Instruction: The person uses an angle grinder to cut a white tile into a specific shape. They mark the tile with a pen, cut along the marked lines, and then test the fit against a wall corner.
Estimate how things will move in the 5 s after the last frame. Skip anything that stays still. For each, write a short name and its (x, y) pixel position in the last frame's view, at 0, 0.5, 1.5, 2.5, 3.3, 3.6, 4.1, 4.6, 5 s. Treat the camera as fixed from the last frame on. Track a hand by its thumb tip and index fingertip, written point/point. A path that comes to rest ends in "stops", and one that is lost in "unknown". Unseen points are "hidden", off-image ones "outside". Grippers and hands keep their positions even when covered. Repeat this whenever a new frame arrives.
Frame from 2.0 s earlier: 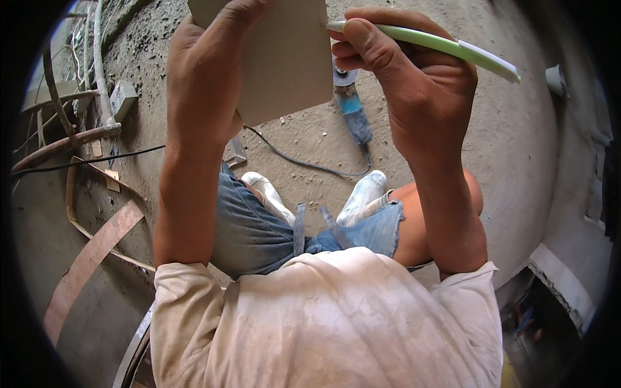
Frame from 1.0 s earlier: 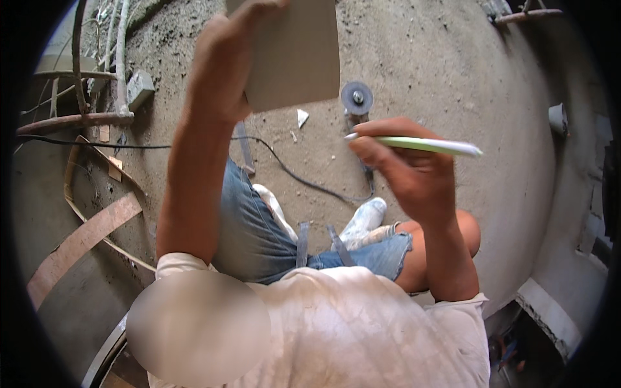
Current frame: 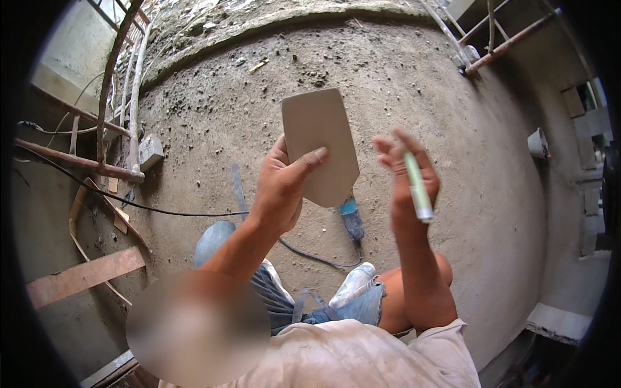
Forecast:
white tile with cut corners: (320, 144) (336, 167) (337, 161) (305, 155) (291, 134) (294, 139) (283, 146) (278, 172) (278, 172)
green and white pen: (416, 182) (442, 153) (433, 156) (397, 183) (466, 383) hidden hidden hidden hidden
teal angle grinder: (349, 210) (349, 210) (349, 210) (349, 210) (349, 210) (349, 210) (349, 210) (344, 202) (336, 200)
left hand: (323, 149)/(322, 128) (340, 181)/(338, 155) (341, 178)/(341, 153) (286, 137)/(294, 124) (227, 119)/(289, 108) (230, 123)/(290, 110) (273, 131)/(285, 129) (262, 168)/(253, 161) (346, 238)/(340, 225)
right hand: (396, 150)/(392, 131) (410, 145)/(412, 133) (397, 142)/(400, 136) (346, 184)/(352, 177) outside unknown

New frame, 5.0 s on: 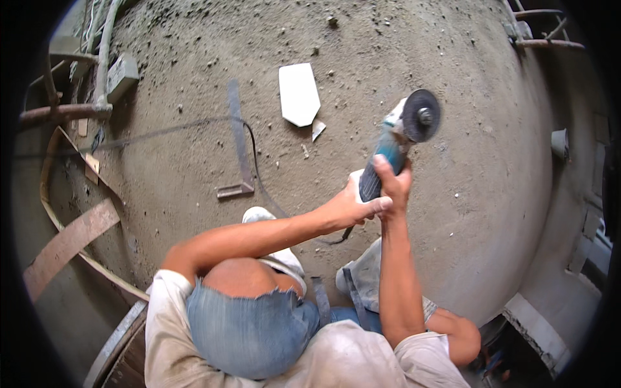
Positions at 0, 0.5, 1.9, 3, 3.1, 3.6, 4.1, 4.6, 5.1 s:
white tile with cut corners: (299, 94) (299, 94) (327, 104) stops
teal angle grinder: (392, 148) (394, 165) (383, 162) (374, 159) (374, 158) (375, 157) (372, 153) (372, 150) (371, 146)
left hand: (392, 203)/(376, 177) (378, 222)/(370, 191) (318, 146)/(328, 83) (322, 137)/(325, 89) stops
right hand: (381, 157)/(388, 152) (425, 168)/(392, 151) (380, 173)/(387, 168) (369, 171)/(378, 162) (369, 171)/(378, 162) (370, 170)/(378, 162) (368, 164)/(376, 157) (368, 161)/(376, 155) (367, 159)/(376, 152)

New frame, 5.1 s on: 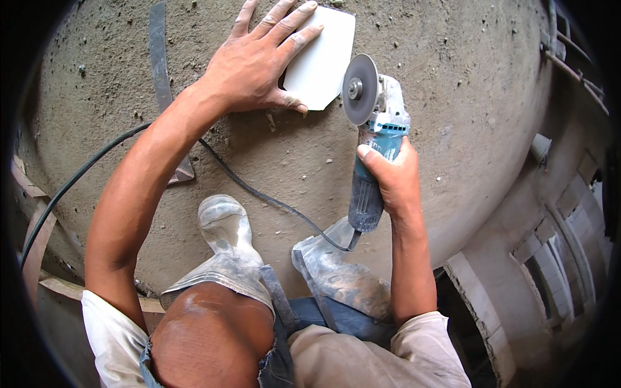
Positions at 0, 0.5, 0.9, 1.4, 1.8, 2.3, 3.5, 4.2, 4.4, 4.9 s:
teal angle grinder: (378, 145) (380, 142) (380, 139) (381, 134) (382, 130) (384, 126) (387, 113) (389, 105) (389, 103) (391, 97)
left hand: (296, 97)/(312, 22) (293, 97)/(312, 23) (293, 103)/(312, 26) (304, 117)/(322, 27) stops
right hand: (362, 149)/(373, 134) (364, 146)/(373, 130) (364, 142)/(373, 127) (366, 137)/(374, 122) (366, 132)/(375, 120) (367, 128)/(376, 115) (370, 116)/(378, 104) (371, 106)/(380, 96) (372, 103)/(381, 93) (375, 96)/(383, 89)

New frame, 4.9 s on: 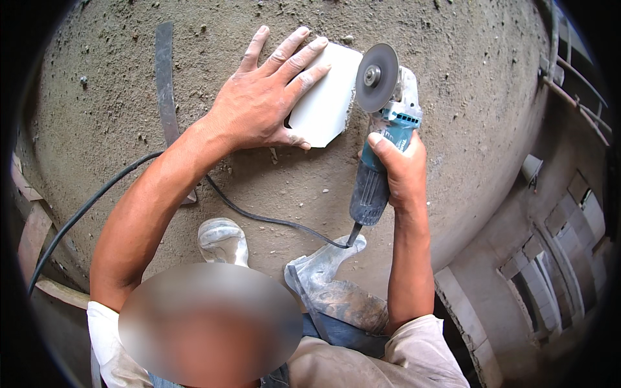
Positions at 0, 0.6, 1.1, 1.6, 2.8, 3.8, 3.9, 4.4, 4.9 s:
white tile with cut corners: hidden (324, 94) (323, 94) (323, 95) (325, 95) (324, 93) (323, 93) (334, 79) (248, 137)
teal angle grinder: (388, 136) (391, 129) (393, 121) (388, 135) (379, 160) (409, 113) (436, 134) (409, 236) (399, 245)
right hand: (374, 136)/(382, 125) (376, 128)/(384, 118) (377, 120)/(385, 111) (371, 137)/(381, 127) (363, 163)/(372, 150) (399, 107)/(403, 100) (440, 122)/(427, 115) (423, 234)/(407, 221) (412, 242)/(401, 226)

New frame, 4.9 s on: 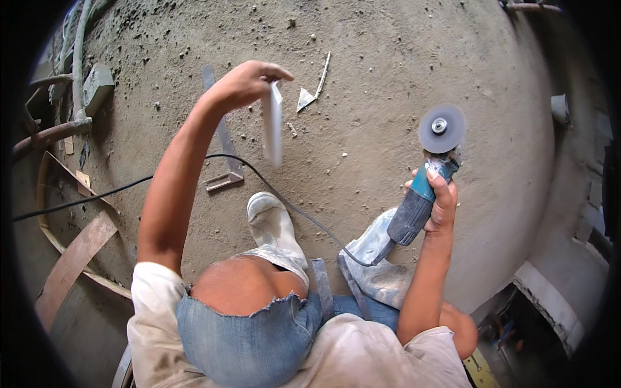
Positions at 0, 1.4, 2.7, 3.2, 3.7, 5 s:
white tile with cut corners: (273, 124) (350, 75) (351, 78) (351, 77) (351, 77) hidden
teal angle grinder: (425, 184) (404, 165) (393, 151) (393, 151) (392, 151) (391, 146)
left hand: (266, 92)/(289, 77) (334, 79)/(342, 35) (337, 99)/(348, 46) unknown
right hand: (432, 172)/(423, 168) (397, 165)/(400, 157) (380, 151)/(387, 144) (379, 152)/(387, 145) (379, 153)/(387, 145) (380, 146)/(386, 141)

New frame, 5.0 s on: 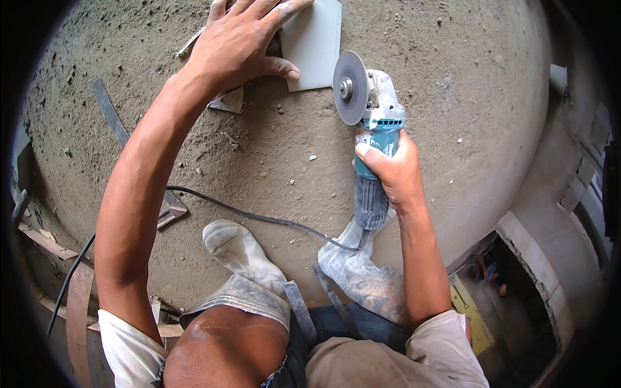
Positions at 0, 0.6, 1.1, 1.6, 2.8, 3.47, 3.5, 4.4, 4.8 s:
teal angle grinder: (376, 143) (377, 138) (378, 132) (378, 126) (382, 109) (384, 100) (384, 100) (385, 88) (386, 80)
right hand: (361, 148)/(368, 131) (361, 143)/(369, 126) (361, 136)/(369, 121) (363, 129)/(370, 114) (367, 109)/(375, 98) (367, 100)/(376, 90) (367, 100)/(376, 89) (369, 88)/(376, 78) (369, 78)/(377, 71)

